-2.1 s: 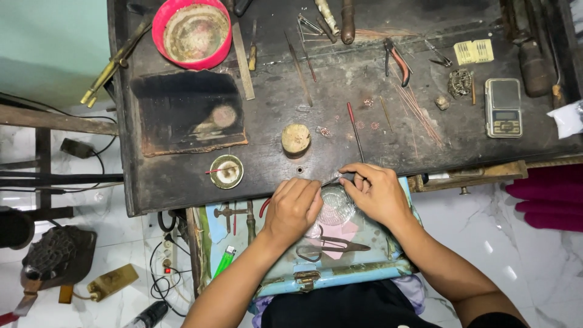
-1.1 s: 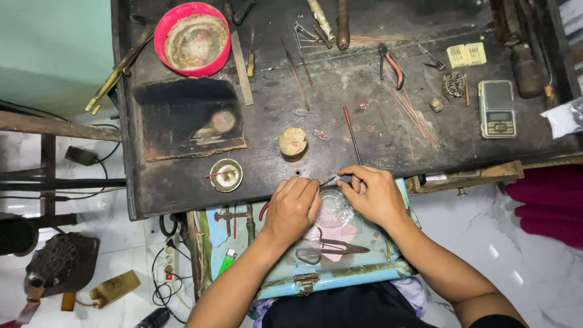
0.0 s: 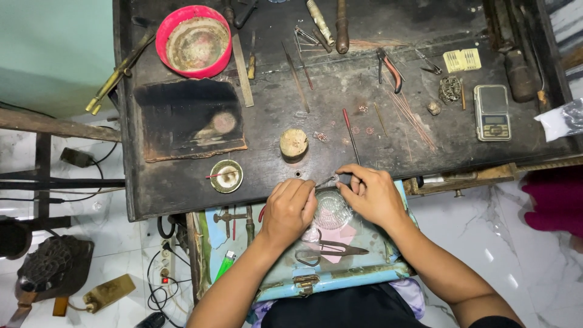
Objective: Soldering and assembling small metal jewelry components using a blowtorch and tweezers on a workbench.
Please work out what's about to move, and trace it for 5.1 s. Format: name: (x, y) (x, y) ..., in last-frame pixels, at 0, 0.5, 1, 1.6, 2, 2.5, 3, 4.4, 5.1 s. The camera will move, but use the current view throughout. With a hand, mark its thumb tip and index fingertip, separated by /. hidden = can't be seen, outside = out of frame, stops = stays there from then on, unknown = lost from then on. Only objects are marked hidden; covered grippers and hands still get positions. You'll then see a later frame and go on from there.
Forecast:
steel tweezers: (320, 184) (291, 183) (292, 187) (298, 188) (298, 189) (298, 189) (298, 190) (280, 178) (282, 182)
dark-handled tweezers: (345, 179) (370, 137) (325, 182) stops
left hand: (311, 189)/(315, 186) (285, 190)/(289, 185) (284, 192)/(289, 189) (290, 193)/(294, 189) (291, 192)/(295, 190) (291, 193)/(295, 189) (291, 194)/(295, 190) (278, 180)/(281, 177) (280, 184)/(283, 181)
right hand: (341, 187)/(338, 174) (359, 138)/(358, 127) (315, 185)/(316, 175) (314, 186)/(315, 175) (314, 186)/(315, 176) (314, 187)/(315, 177) (314, 187)/(315, 176) (311, 191)/(314, 176) (314, 182)/(315, 174)

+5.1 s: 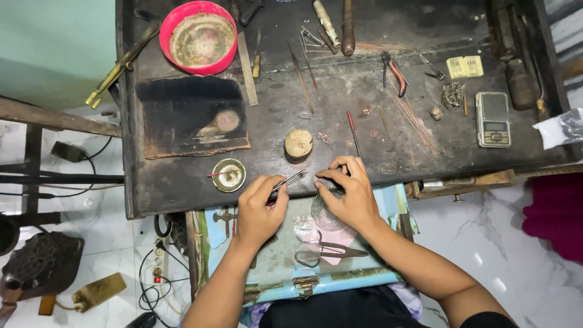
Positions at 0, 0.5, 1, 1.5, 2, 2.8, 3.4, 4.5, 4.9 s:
dark-handled tweezers: (332, 184) (344, 156) (362, 132) (373, 154) (390, 165) hidden hidden hidden (402, 141)
red-handled needle file: (356, 144) (356, 144) (356, 144) (361, 145) (369, 147) (415, 122) (341, 102) (304, 80) (304, 80)
right hand: (317, 183)/(318, 175) (334, 157)/(336, 151) (350, 131)/(351, 125) (360, 154)/(364, 147) (372, 154)/(375, 149) (411, 127)/(410, 110) (340, 79)/(341, 74) (405, 85)/(409, 77) (389, 136)/(392, 129)

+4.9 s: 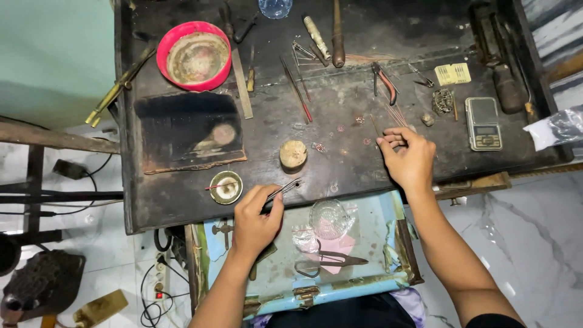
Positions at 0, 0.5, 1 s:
dark-handled tweezers: (395, 147) (383, 135) (381, 163)
right hand: (382, 143)/(385, 135) (391, 143)/(389, 131) (379, 163)/(377, 157)

